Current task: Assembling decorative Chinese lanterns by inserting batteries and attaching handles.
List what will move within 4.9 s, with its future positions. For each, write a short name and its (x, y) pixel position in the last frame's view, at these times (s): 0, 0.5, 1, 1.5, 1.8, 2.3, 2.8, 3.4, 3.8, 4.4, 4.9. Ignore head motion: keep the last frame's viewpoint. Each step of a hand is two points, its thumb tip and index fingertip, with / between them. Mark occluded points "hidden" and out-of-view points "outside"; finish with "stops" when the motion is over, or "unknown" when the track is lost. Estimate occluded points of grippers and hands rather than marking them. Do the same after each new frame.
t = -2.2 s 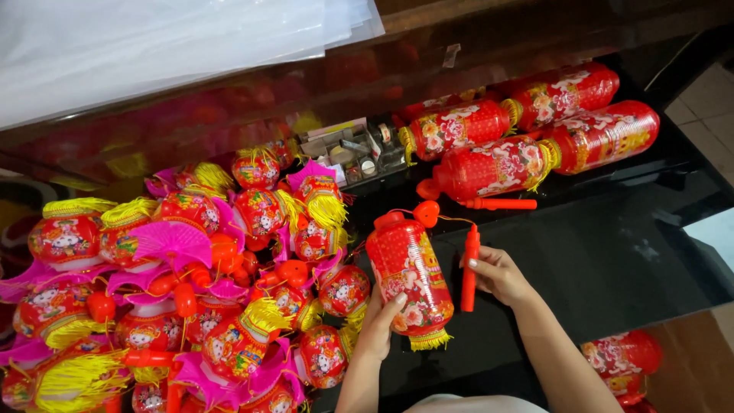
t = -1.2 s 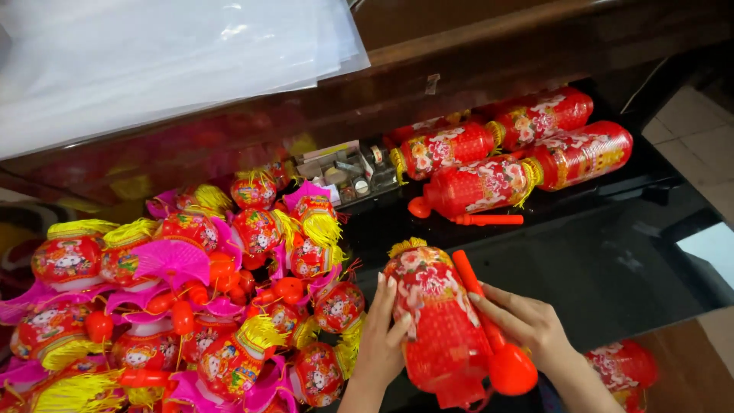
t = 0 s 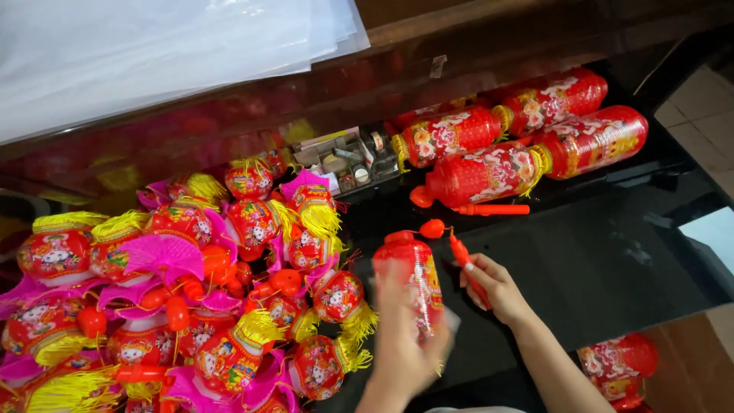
red cylindrical floral lantern: (411, 287) (390, 242) stops
red plastic tube handle: (470, 272) (471, 272) (476, 280) (481, 273) (480, 269) (477, 267) (477, 266) (477, 265) (478, 267) (480, 266) (450, 308)
left hand: (444, 315)/(411, 282) (477, 292)/(459, 276) (462, 264)/(461, 247) (456, 263)/(455, 255) (451, 260)/(452, 252) (449, 259)/(449, 252) (449, 258)/(448, 252) (447, 257)/(447, 251) (449, 258)/(449, 252) (443, 253)/(445, 251) (427, 245)/(436, 245)
right hand: (467, 264)/(462, 272) (467, 267)/(453, 265) (478, 277)/(464, 277) (488, 285)/(488, 270) (501, 278)/(501, 292) (501, 273)/(503, 291) (505, 271)/(509, 288) (501, 275)/(503, 274) (499, 274)/(503, 288) (499, 277)/(503, 276) (453, 322)/(456, 309)

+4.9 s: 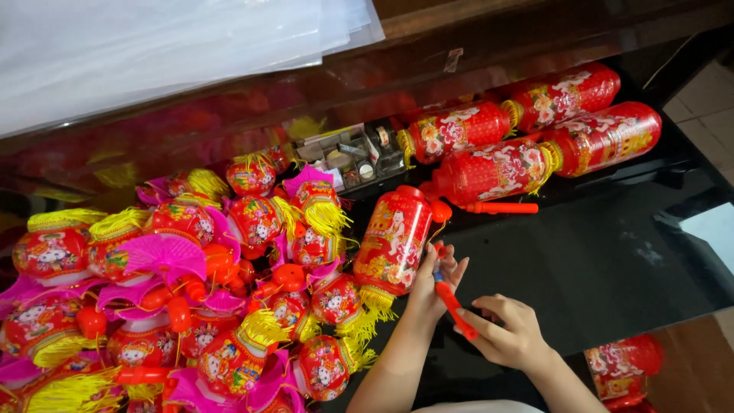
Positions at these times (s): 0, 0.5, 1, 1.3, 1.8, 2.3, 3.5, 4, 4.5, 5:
red plastic tube handle: (455, 311) (493, 248) (463, 270) (470, 264) (477, 237) (487, 290) (477, 288) (478, 287) (474, 283) (469, 279)
small white and blue battery: hidden (442, 276) hidden hidden hidden (468, 236) stops
small blue and silver battery: hidden (451, 285) hidden hidden hidden (478, 246) stops
left hand: (431, 245)/(441, 245) (444, 249)/(455, 249) (440, 250)/(451, 248) (438, 247)/(447, 243) (442, 245)/(447, 238) (450, 255)/(449, 249) (456, 260)/(453, 250) (459, 261)/(457, 252) (455, 259)/(453, 248) (451, 258)/(448, 247)
right hand: (459, 325)/(463, 312) (508, 233)/(500, 230) (447, 280)/(461, 264) (453, 275)/(462, 259) (466, 247)/(479, 229) (485, 304)/(492, 291) (477, 297)/(487, 287) (482, 295)/(488, 295) (485, 293)/(491, 306) (475, 297)/(484, 294)

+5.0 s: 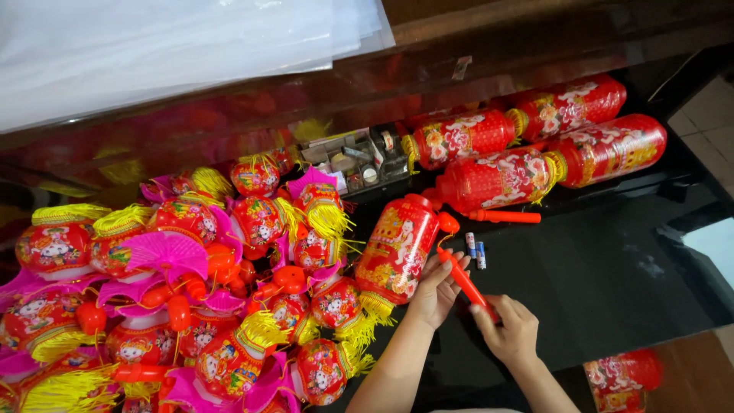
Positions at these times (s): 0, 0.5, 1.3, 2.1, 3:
left hand: (451, 265)/(449, 254) (452, 265)/(449, 255) (451, 266)/(448, 254) (453, 268)/(451, 256) (464, 279)/(469, 263)

